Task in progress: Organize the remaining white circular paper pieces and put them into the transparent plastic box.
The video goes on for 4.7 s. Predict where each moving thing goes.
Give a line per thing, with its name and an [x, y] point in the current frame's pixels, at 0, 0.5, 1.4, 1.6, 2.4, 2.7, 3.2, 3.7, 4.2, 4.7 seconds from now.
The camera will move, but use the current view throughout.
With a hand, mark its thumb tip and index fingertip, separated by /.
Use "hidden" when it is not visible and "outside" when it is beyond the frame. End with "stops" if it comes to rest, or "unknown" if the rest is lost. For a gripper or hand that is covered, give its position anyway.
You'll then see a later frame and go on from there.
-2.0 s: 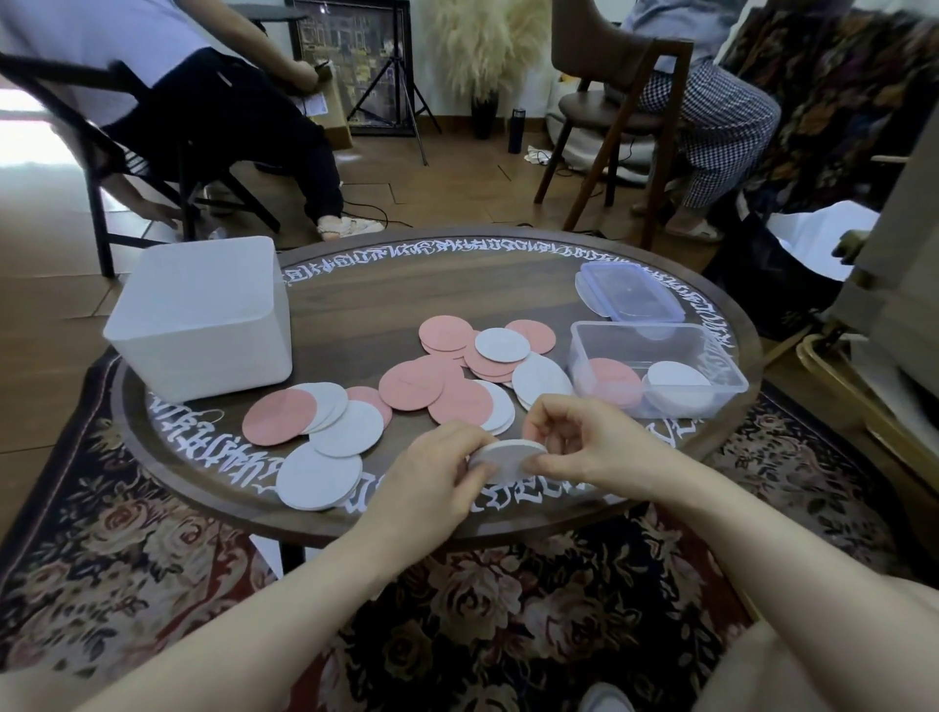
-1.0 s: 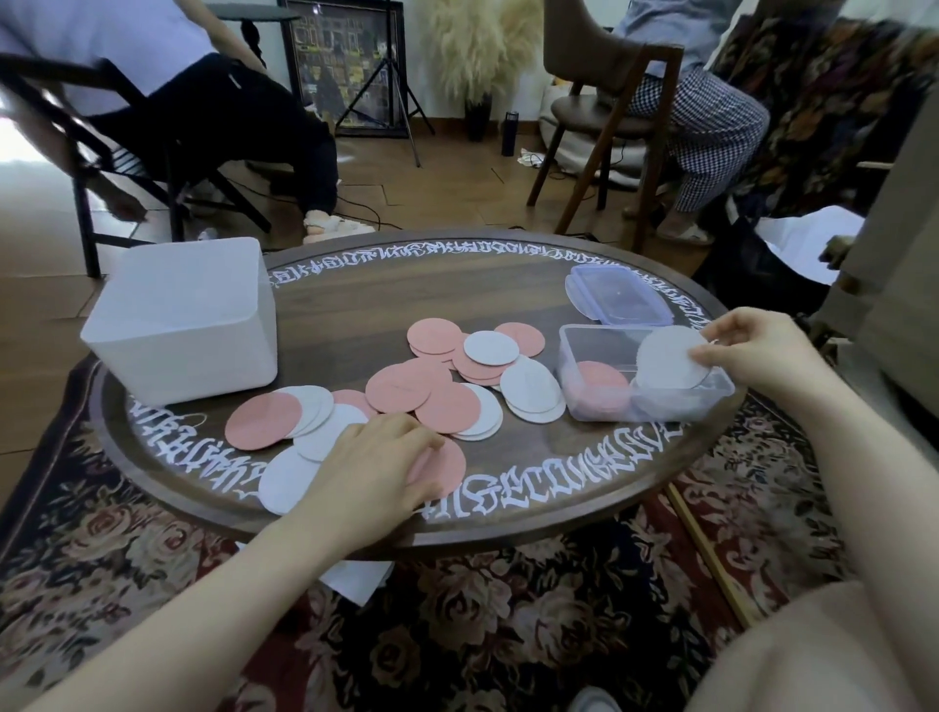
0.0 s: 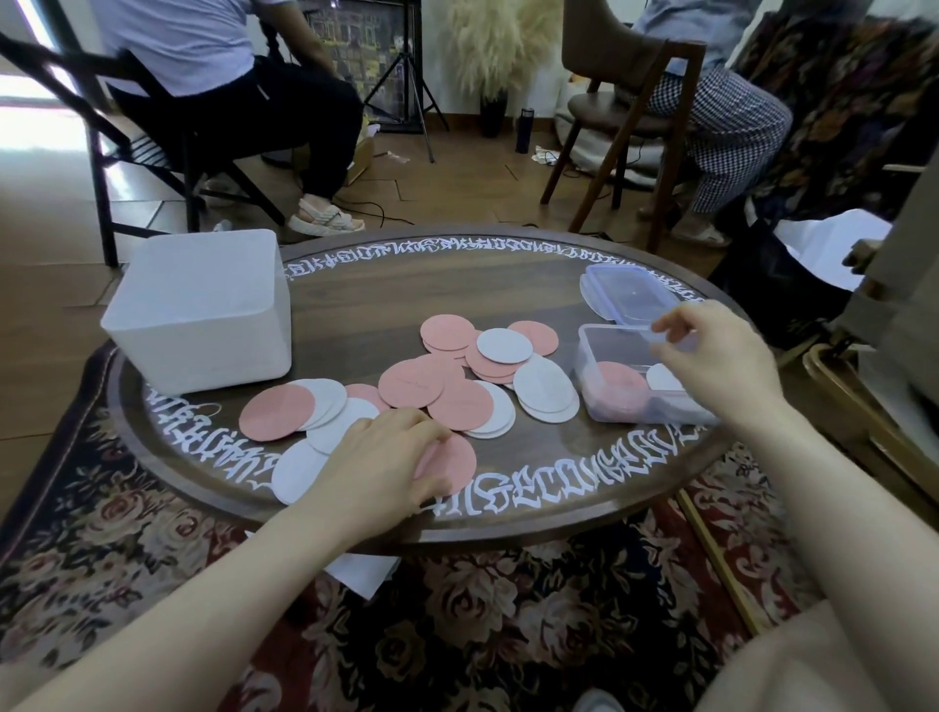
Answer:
pink paper circle: [445, 462] [443, 463] [409, 442] [414, 437] [423, 440] [407, 425] [335, 409] [384, 418] [418, 438] [424, 444]
pink paper circle: [461, 405] [461, 405] [482, 432] [501, 459] [469, 434] [415, 419] [336, 406] [386, 417] [420, 437] [426, 443]
pink paper circle: hidden hidden hidden hidden hidden hidden [414, 424] [493, 480] [515, 476] [501, 480]
left hand: [458, 473]/[458, 423] [462, 485]/[460, 404] [399, 418]/[406, 421] [402, 432]/[407, 419] [416, 411]/[429, 416] [402, 403]/[402, 408] [334, 396]/[330, 391] [374, 409]/[370, 405] [398, 405]/[407, 417] [403, 400]/[415, 416]
right hand: [661, 343]/[656, 329] [488, 476]/[463, 459] [489, 449]/[500, 440] [493, 463]/[519, 454] [502, 419]/[506, 422] [469, 388]/[458, 389] [430, 452]/[424, 436] [481, 497]/[488, 456] [520, 463]/[528, 442] [502, 492]/[515, 448]

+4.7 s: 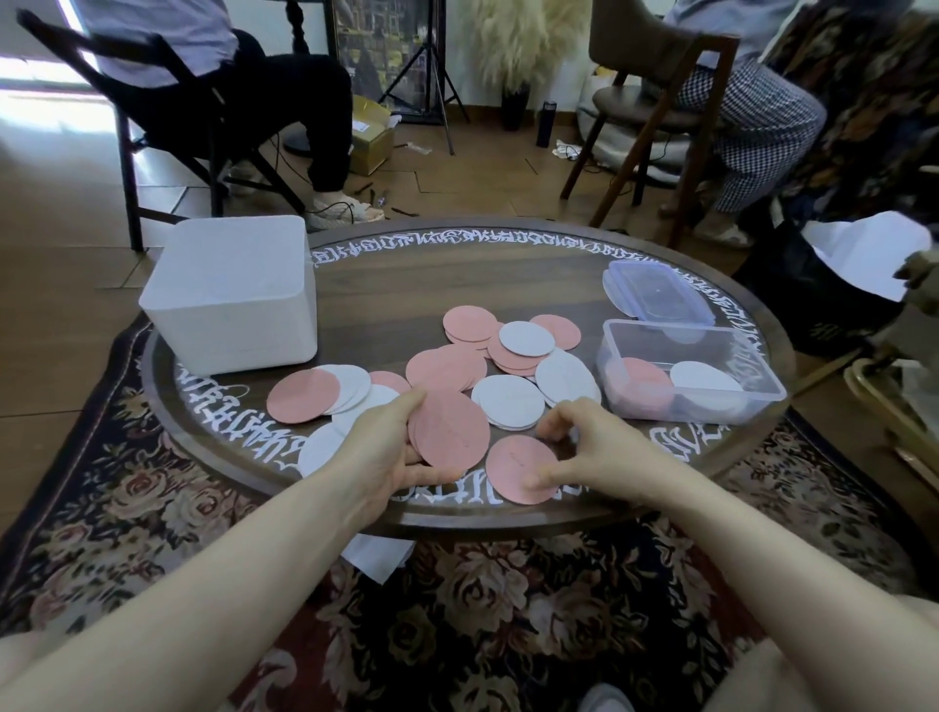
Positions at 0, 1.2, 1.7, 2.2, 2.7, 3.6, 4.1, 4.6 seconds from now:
stack of white paper circles: [508, 402] [508, 402] [508, 402] [508, 402] [508, 402] [510, 401] [510, 449] [505, 433]
pink paper circle: [448, 432] [500, 441] [502, 445] [517, 429] [662, 361] [644, 382] stops
left hand: [428, 387]/[438, 404] [501, 447]/[498, 435] [494, 447]/[481, 440] [506, 449]/[496, 429] [500, 492]/[502, 455] [499, 489]/[500, 451] [486, 463]/[482, 425] [481, 420]/[471, 416]
right hand: [524, 482]/[537, 439] [512, 455]/[522, 438] [519, 462]/[530, 446] [536, 428]/[551, 416] [679, 365]/[691, 352] [515, 443]/[515, 412] [512, 491]/[527, 459] [501, 474]/[510, 408]

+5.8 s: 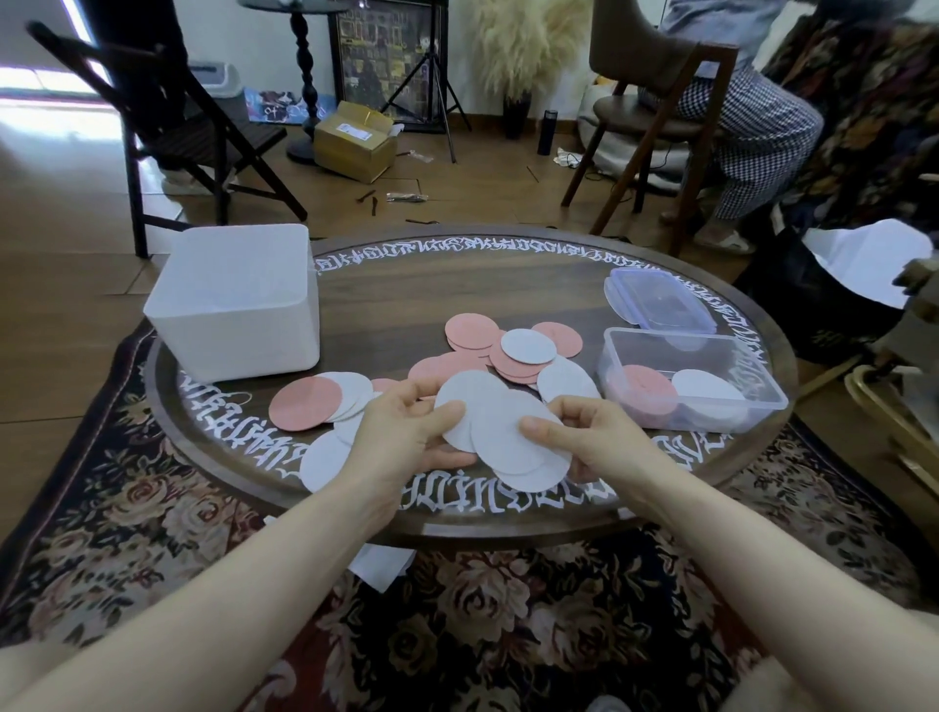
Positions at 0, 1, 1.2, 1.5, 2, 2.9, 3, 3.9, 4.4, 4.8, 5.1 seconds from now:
stack of white paper circles: [503, 429] [490, 405] [489, 417] [495, 422] [497, 413] [502, 449] [500, 451] [504, 437] [713, 333] [712, 378] [708, 388]
left hand: [462, 407]/[457, 388] [459, 398]/[457, 377] [480, 410]/[474, 385] [489, 411]/[485, 393] [477, 410]/[477, 389] [488, 441]/[489, 434] [495, 447]/[496, 438] [493, 432]/[488, 436] [490, 488]/[491, 461] stops
right hand: [520, 423]/[548, 436] [541, 408]/[547, 404] [528, 421]/[531, 417] [524, 430]/[521, 430] [533, 416]/[520, 413] [518, 457]/[519, 452] [518, 458]/[516, 453] [521, 445]/[534, 434] [728, 342]/[739, 322] [733, 384]/[725, 364] [748, 385]/[737, 370]

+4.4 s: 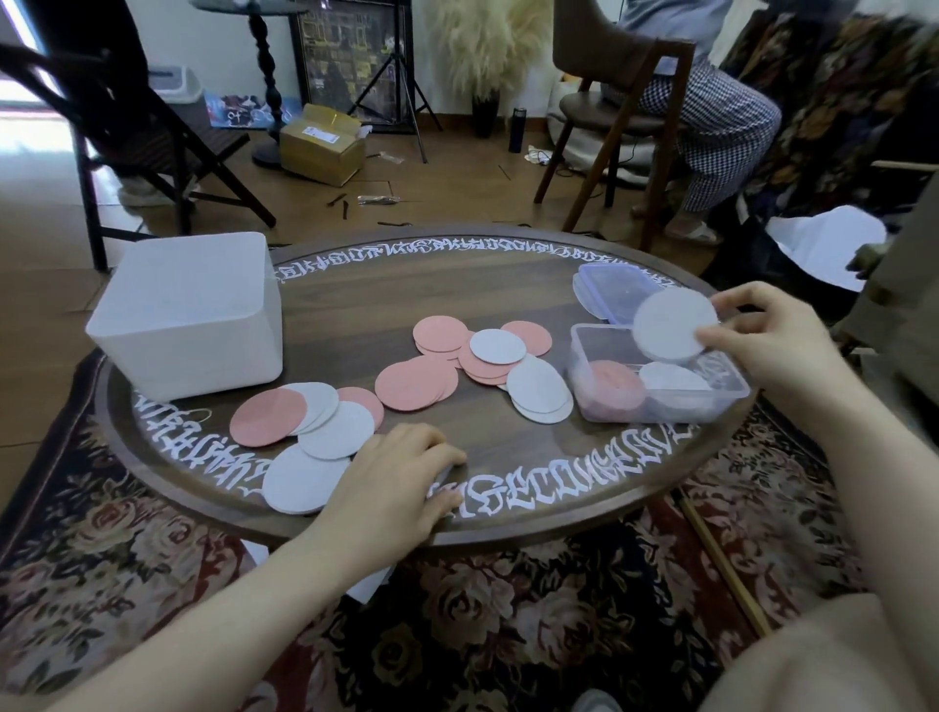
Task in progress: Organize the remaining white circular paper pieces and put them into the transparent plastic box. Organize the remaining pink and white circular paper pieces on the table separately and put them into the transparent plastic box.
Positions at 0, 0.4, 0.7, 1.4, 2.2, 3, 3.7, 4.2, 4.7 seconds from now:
transparent plastic box: [656, 374] [656, 374] [656, 374] [656, 374] [656, 374] [656, 374] [660, 365] [629, 389] [623, 390]
stack of white paper circles: [675, 324] [680, 368] [677, 379] [649, 362] stops
white paper circle: [497, 346] [497, 346] [497, 346] [497, 346] [438, 365] [464, 402] [501, 423] stops
white paper circle: [537, 386] [537, 386] [537, 386] [540, 389] [469, 471] [476, 485] stops
pink paper circle: [527, 338] [527, 338] [527, 338] [527, 338] [527, 338] [502, 355] [508, 396] stops
pink paper circle: [440, 333] [440, 333] [440, 333] [440, 333] [440, 333] [439, 353] [441, 363] stops
pink paper circle: [409, 385] [409, 385] [409, 385] [409, 385] [409, 385] [381, 361] stops
pink paper circle: [268, 417] [268, 417] [268, 417] [268, 417] [350, 401] [393, 418] [388, 448] [387, 455] [387, 455]
white paper circle: [304, 479] [304, 479] [304, 479] [298, 475] [291, 469] stops
white paper circle: [336, 430] [336, 430] [336, 430] [357, 458] [385, 494] [393, 495] stops
pink paper circle: [486, 361] [486, 361] [486, 361] [486, 361] [427, 375] [439, 398] [457, 404] stops
left hand: [462, 492]/[463, 464] [462, 492]/[466, 464] [463, 490]/[464, 468] [421, 430]/[415, 402] [444, 438]/[426, 366] [431, 430]/[414, 359] [417, 458]/[409, 395] [418, 461]/[409, 421] [420, 413]/[416, 383]
right hand: [691, 333]/[701, 312] [700, 373]/[692, 354] [715, 374]/[704, 359] [501, 428]/[496, 380] [456, 384]/[454, 357] [436, 385]/[437, 352] [644, 411]/[618, 390] [561, 428]/[587, 434] [476, 465]/[489, 420]

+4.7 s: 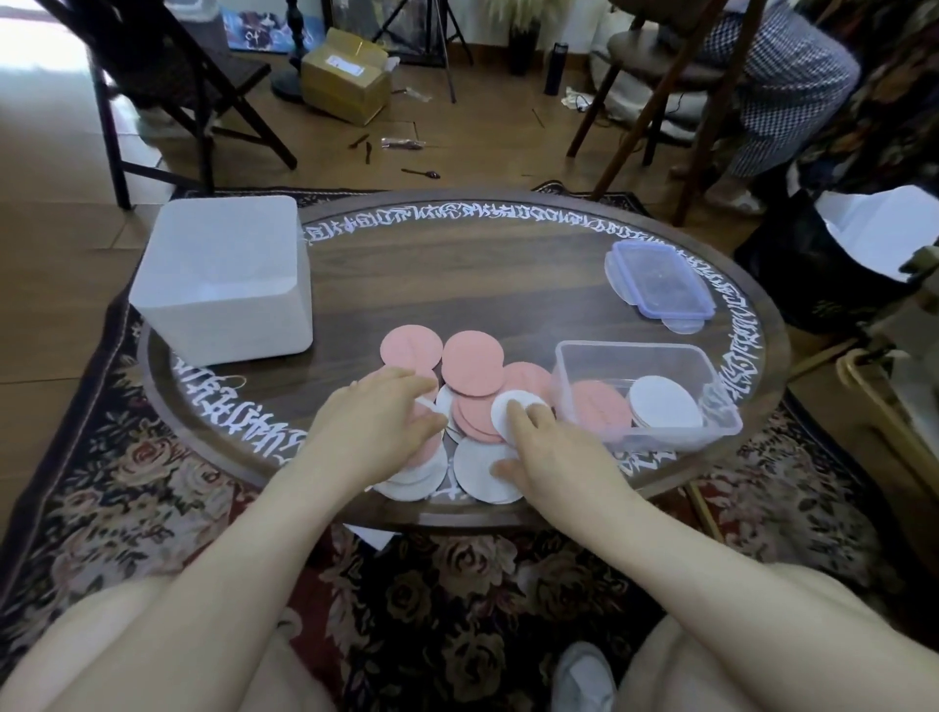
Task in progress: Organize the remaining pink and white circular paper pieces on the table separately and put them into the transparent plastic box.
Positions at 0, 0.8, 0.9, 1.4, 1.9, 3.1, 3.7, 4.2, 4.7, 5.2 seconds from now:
white paper circle: [519, 417] [452, 411] [438, 401] [380, 375] [388, 384] [450, 408] [401, 384] [402, 392] [413, 391] [470, 419]
white paper circle: [489, 470] [489, 470] [489, 470] [489, 470] [489, 470] [489, 470] [496, 465] [501, 465] [497, 396] hidden
left hand: [445, 403]/[440, 371] [446, 410]/[450, 396] [430, 389]/[432, 387] [376, 385]/[379, 371] [380, 385]/[381, 374] [437, 382]/[449, 381] [402, 379]/[396, 373] [407, 382]/[405, 387] [409, 384]/[413, 384] [459, 421]/[457, 408]
right hand: [494, 453]/[509, 409] [487, 396]/[474, 406] [479, 385]/[471, 401] [473, 480]/[520, 432] [471, 494]/[503, 430] [491, 405]/[510, 434] [476, 488]/[527, 443] [513, 463]/[515, 449] [523, 390]/[524, 403] [495, 425]/[505, 426]

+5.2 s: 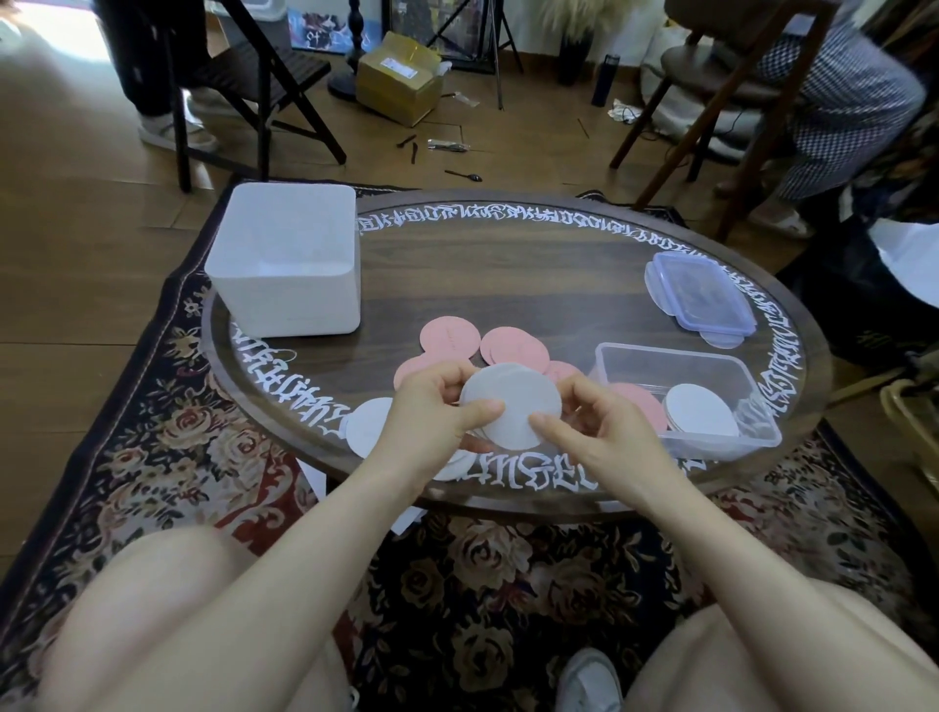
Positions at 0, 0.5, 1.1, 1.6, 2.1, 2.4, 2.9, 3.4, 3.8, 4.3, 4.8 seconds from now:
white paper circle: [509, 405] [528, 446] [528, 453] [531, 411] [708, 403] [702, 413] stops
pink paper circle: [528, 397] [528, 397] [528, 397] [528, 397] [528, 397] [528, 397] [528, 397] [518, 400] [522, 426] [529, 457] [487, 404]
left hand: [498, 407]/[497, 395] [511, 433]/[508, 435] [516, 446]/[522, 437] [517, 413]/[518, 404] [476, 403]/[478, 379] [464, 411]/[466, 390] [449, 404]/[451, 376] [451, 419]/[451, 389] [457, 444]/[464, 396] [463, 442]/[459, 375] [498, 403]/[477, 405]
right hand: [532, 414]/[542, 416] [548, 462]/[551, 456] [547, 461]/[544, 448] [555, 420]/[571, 408] [735, 406]/[738, 393] [743, 410]/[731, 399] [641, 381]/[636, 375] [508, 428]/[510, 402] [508, 463]/[514, 454] [520, 469]/[532, 410] [524, 399]/[512, 405]

